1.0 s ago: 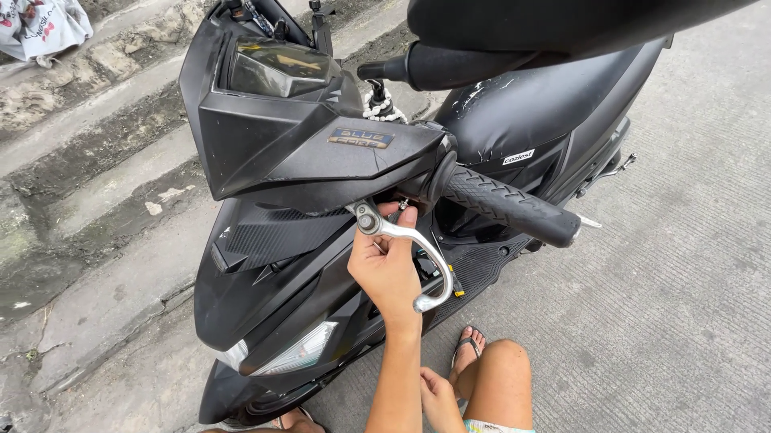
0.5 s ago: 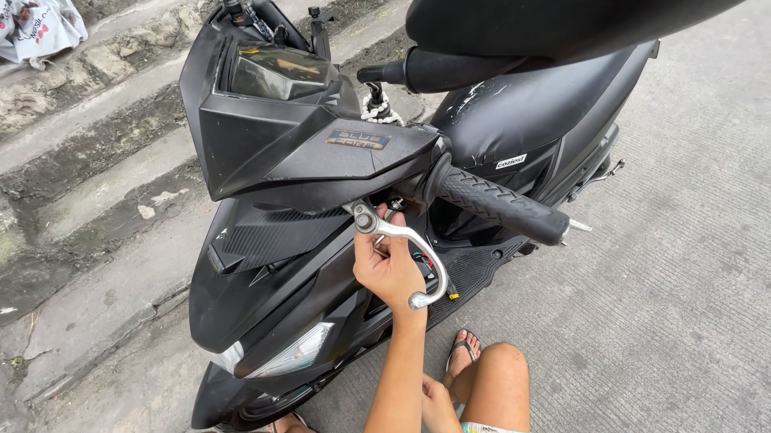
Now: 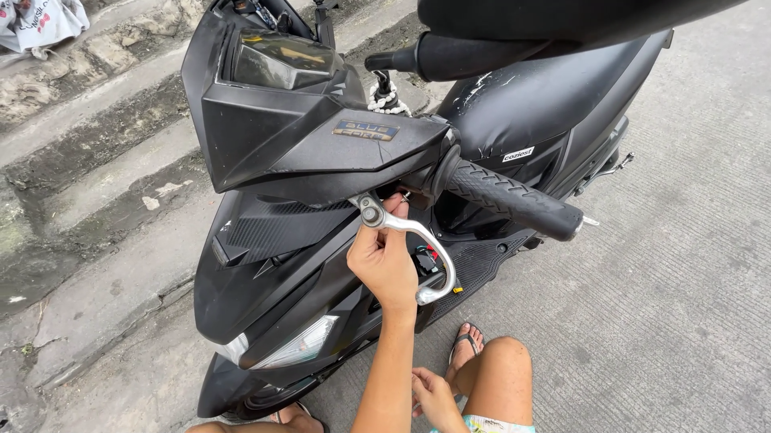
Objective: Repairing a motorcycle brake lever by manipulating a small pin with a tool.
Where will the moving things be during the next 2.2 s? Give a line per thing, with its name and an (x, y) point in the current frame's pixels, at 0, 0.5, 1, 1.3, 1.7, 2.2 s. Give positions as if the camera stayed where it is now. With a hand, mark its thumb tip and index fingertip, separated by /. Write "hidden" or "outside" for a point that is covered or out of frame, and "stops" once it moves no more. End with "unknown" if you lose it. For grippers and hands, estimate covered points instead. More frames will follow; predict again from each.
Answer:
small metal pin: (406, 195) (402, 191) (418, 283) (424, 322) (427, 301) (428, 289)
small L-shaped metal tool: (389, 236) (390, 234) (394, 304) (396, 334) (405, 370) (386, 387)
left hand: (401, 208)/(396, 200) (404, 202)/(394, 203) (386, 226)/(379, 220) (418, 325)/(418, 319) (426, 361)/(424, 356) (402, 395)/(378, 393)

